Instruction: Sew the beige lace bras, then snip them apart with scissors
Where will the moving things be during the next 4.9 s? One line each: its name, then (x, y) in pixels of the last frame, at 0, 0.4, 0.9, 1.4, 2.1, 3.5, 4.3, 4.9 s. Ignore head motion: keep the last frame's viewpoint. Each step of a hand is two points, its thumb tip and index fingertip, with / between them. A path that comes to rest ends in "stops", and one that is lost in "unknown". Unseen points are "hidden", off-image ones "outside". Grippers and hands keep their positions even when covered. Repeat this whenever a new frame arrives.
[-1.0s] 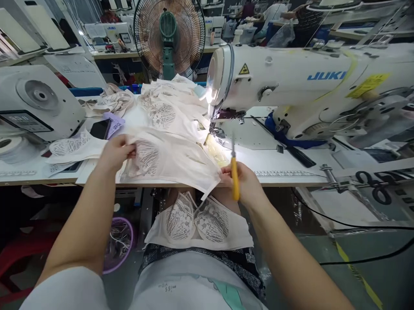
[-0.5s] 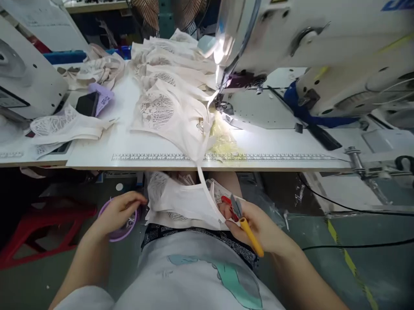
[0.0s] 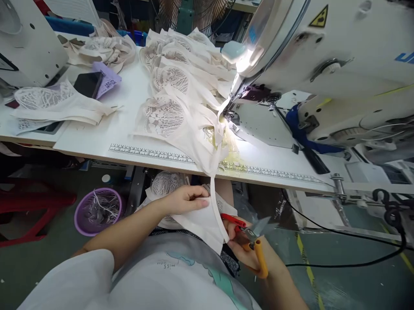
scissors with orange and red handles: (251, 237) (234, 212) (228, 207) (229, 202) (224, 207) (214, 206) (247, 231) (232, 238)
beige lace bra piece: (199, 219) (185, 218) (179, 219) (194, 218) (205, 227) (207, 223) (206, 223) (219, 239)
left hand: (209, 204)/(208, 205) (195, 203)/(199, 204) (190, 203)/(193, 206) (200, 198)/(195, 198) (207, 206)/(209, 207) (210, 219)/(210, 224) (205, 212)/(199, 212) (222, 235)/(222, 233)
right hand: (225, 241)/(231, 239) (236, 228)/(230, 223) (223, 225)/(235, 215) (217, 205)/(214, 208) (207, 221)/(212, 215) (212, 218)/(222, 212) (228, 223)/(230, 225) (221, 235)/(227, 234)

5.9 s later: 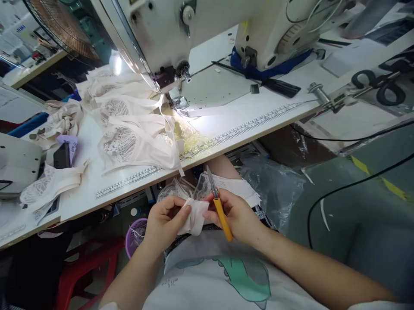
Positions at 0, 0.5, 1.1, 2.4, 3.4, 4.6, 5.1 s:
scissors with orange and red handles: (217, 203) (208, 200) (215, 192) (228, 197) (204, 170) (224, 156) (212, 180)
beige lace bra piece: (194, 217) (191, 236) (184, 236) (190, 235) (187, 226) (190, 212) (194, 218)
left hand: (192, 207)/(188, 212) (185, 218)/(180, 218) (182, 222)/(179, 221) (181, 216)/(182, 214) (191, 189)/(188, 196) (168, 199)/(174, 202) (172, 210)/(178, 207)
right hand: (200, 214)/(206, 205) (202, 211)/(190, 191) (187, 209)/(199, 197) (195, 209)/(204, 201) (186, 187)/(195, 175) (201, 168)/(207, 162) (193, 184)/(199, 179)

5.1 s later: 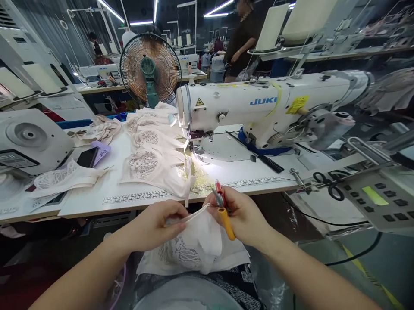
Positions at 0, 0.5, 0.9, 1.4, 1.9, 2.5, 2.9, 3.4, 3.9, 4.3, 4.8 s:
scissors with orange and red handles: (223, 211) (228, 218) (232, 218) (230, 214) (236, 207) (265, 217) (269, 222) (270, 229) (274, 212) (254, 212) (234, 217)
beige lace bra piece: (203, 237) (200, 236) (202, 234) (201, 236) (202, 232) (209, 230) (211, 230) (214, 231) (215, 228) (211, 233) (196, 234)
left hand: (188, 225)/(191, 225) (195, 215)/(195, 218) (195, 218)/(193, 218) (191, 220)/(190, 221) (200, 209)/(197, 211) (218, 208)/(215, 215) (220, 207)/(217, 213) (223, 210)/(219, 216) (220, 209)/(216, 213) (211, 212)/(207, 212) (191, 218)/(188, 218)
right hand: (208, 209)/(213, 207) (207, 219)/(210, 212) (210, 215)/(211, 209) (208, 215)/(213, 214) (215, 210)/(220, 206) (264, 241)/(278, 231) (266, 247)/(285, 235) (261, 246)/(285, 238) (257, 226)/(262, 220) (225, 217)/(233, 212) (208, 219)/(213, 216)

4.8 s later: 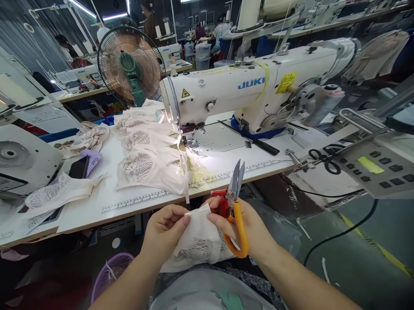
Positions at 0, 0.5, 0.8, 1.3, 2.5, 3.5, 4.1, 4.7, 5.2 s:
scissors with orange and red handles: (234, 209) (221, 206) (216, 200) (218, 203) (209, 182) (186, 191) (184, 204) (184, 207) (184, 209)
beige lace bra piece: (198, 232) (195, 227) (194, 216) (196, 218) (174, 203) (177, 205) (173, 203) (174, 198) (174, 199)
left hand: (191, 217)/(189, 217) (190, 214)/(189, 214) (188, 205)/(188, 203) (191, 211)/(191, 209) (155, 180)/(155, 184) (168, 200)/(172, 196) (168, 210)/(170, 207) (164, 207)/(168, 207) (165, 206)/(168, 207)
right hand: (208, 216)/(213, 211) (200, 209)/(208, 212) (198, 199)/(203, 200) (202, 207)/(208, 208) (197, 189)/(199, 186) (189, 194)/(192, 194) (188, 194)/(183, 197) (190, 201)/(178, 197) (192, 202)/(178, 196)

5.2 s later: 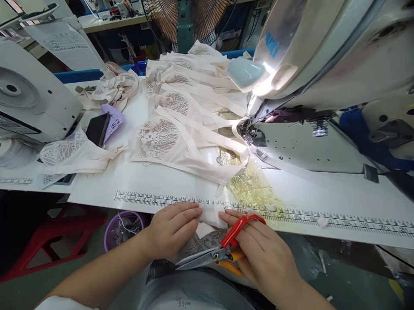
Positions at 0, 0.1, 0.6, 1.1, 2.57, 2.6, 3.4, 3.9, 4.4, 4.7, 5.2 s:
left hand: (195, 227)/(199, 227) (195, 228)/(199, 227) (196, 225)/(202, 226) (200, 202)/(202, 197) (196, 232)/(207, 221) (197, 232)/(207, 221) (198, 232)/(207, 219) (196, 228)/(206, 216) (195, 229)/(206, 217) (195, 230)/(205, 217) (202, 225)/(210, 214)
right hand: (241, 239)/(220, 223) (241, 239)/(220, 222) (239, 240)/(220, 226) (236, 240)/(218, 233) (237, 244)/(220, 241) (236, 243)/(220, 240) (238, 237)/(222, 239) (239, 236)/(222, 239) (242, 237)/(224, 239) (240, 236)/(225, 239) (237, 234)/(221, 230)

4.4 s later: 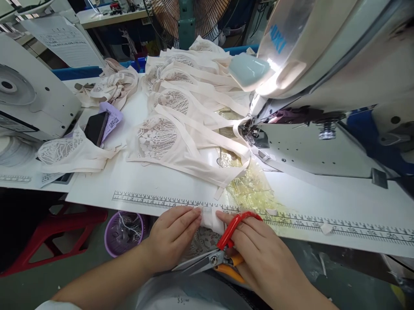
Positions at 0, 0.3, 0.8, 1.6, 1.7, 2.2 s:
left hand: (193, 232)/(204, 221) (193, 232)/(203, 220) (199, 228)/(208, 217) stops
right hand: (241, 242)/(222, 243) (239, 241)/(223, 244) (235, 239)/(219, 234) (238, 241)/(220, 236) (236, 238)/(219, 235) (233, 239)/(219, 234)

